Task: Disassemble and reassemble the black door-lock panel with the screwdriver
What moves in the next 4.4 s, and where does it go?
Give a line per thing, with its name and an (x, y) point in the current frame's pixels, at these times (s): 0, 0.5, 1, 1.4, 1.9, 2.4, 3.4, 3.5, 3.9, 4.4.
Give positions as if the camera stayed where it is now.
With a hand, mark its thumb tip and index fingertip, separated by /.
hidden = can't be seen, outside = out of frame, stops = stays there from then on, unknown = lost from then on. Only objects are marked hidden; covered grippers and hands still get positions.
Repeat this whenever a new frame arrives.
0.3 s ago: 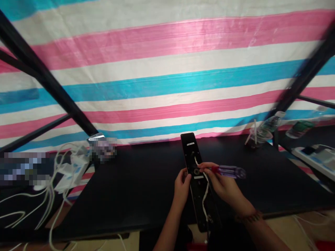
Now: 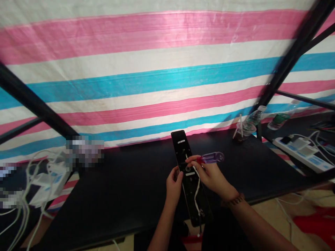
black door-lock panel body: (191, 177) (189, 181) (187, 183) (187, 183) (186, 183) (186, 184) (186, 182) stops
black lock back plate: (191, 175) (189, 180) (187, 182) (187, 181) (186, 180) (186, 181) (186, 180) stops
purple-handled screwdriver: (199, 160) (179, 162) (181, 160) (182, 157) (181, 159) (178, 156) (183, 159) (184, 159) (183, 159) (193, 157)
right hand: (193, 162)/(186, 164) (177, 164)/(175, 170) (179, 162)/(177, 166) (179, 161)/(173, 163) (178, 163)/(173, 166) (179, 161)/(174, 162) (182, 163)/(177, 162) (182, 163)/(177, 162) (183, 163)/(177, 162) (190, 163)/(184, 161)

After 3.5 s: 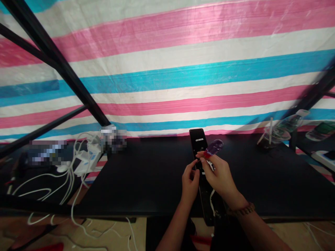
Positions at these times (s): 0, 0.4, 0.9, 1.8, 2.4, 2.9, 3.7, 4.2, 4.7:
purple-handled screwdriver: (207, 155) (206, 155) (217, 154) (230, 115) (211, 117) (207, 115) (211, 108) (209, 110) (207, 109)
left hand: (198, 170)/(197, 161) (198, 170)/(197, 161) (196, 164)/(198, 163) (201, 176)/(193, 163) (202, 177)/(193, 163) (204, 178)/(193, 164) (203, 179)/(193, 164) (195, 168)/(188, 160) (200, 129)/(202, 125)
right hand: (202, 159)/(197, 157) (203, 160)/(197, 157) (211, 160)/(205, 157) (223, 118)/(220, 121) (207, 119)/(205, 122) (204, 118)/(203, 121) (204, 113)/(205, 115) stops

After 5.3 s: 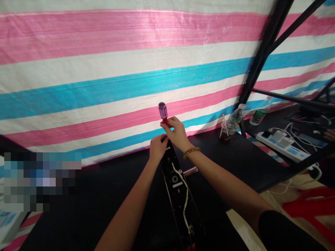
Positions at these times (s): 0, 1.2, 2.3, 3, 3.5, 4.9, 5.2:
purple-handled screwdriver: (165, 121) (179, 116) (196, 130) (213, 142) (211, 147) (215, 148) (215, 148)
right hand: (162, 124)/(161, 125) (176, 123)/(174, 121) (189, 135)/(189, 134) (206, 148)/(207, 146) (205, 151)/(205, 150) (209, 150)/(208, 151) (209, 150)/(208, 151)

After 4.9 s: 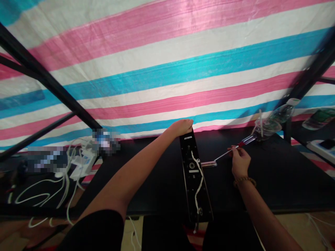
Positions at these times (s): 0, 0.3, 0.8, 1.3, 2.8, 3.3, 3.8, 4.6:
purple-handled screwdriver: (240, 145) (240, 145) (240, 145) (241, 144) (241, 146) (240, 147) (240, 148) (225, 150)
left hand: (190, 127)/(190, 127) (190, 127)/(190, 127) (191, 127)/(191, 127) (190, 128)/(190, 128) (163, 168)/(163, 169) (116, 152)/(112, 149) (155, 159)/(156, 154) (186, 179)/(183, 165)

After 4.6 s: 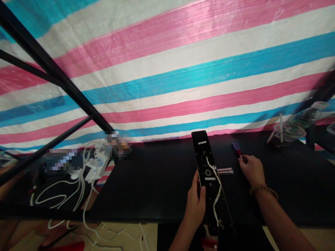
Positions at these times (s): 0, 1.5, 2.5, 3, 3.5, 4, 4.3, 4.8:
black lock back plate: (210, 179) (210, 179) (214, 183) (243, 182) (262, 182) (275, 181) (266, 174) (260, 171)
right hand: (239, 159)/(240, 159) (203, 157)/(201, 148) (212, 171)/(205, 168) unknown

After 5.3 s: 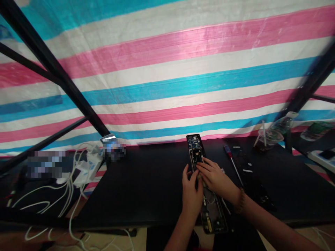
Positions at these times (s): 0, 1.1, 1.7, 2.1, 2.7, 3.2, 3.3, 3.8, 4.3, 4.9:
brass inner cover plate: (204, 177) (214, 175) (227, 173) (228, 171) stops
small metal spring ring: hidden hidden (203, 174) (197, 171) (175, 188) stops
left hand: (199, 178)/(200, 170) (200, 182)/(200, 170) (201, 176)/(203, 171) (195, 175)/(197, 170) (174, 190)/(176, 186) (174, 190)/(175, 183) (177, 185)/(178, 179) (200, 170)/(199, 157) (203, 174)/(203, 163) (203, 186)/(194, 171)
right hand: (203, 173)/(195, 167) (216, 169)/(212, 165) (226, 171)/(222, 168) (228, 167)/(225, 165) (222, 161)/(219, 158) (202, 158)/(196, 153) (201, 157)/(197, 153) (202, 157)/(195, 148) (195, 156)/(190, 153) (192, 153)/(191, 154)

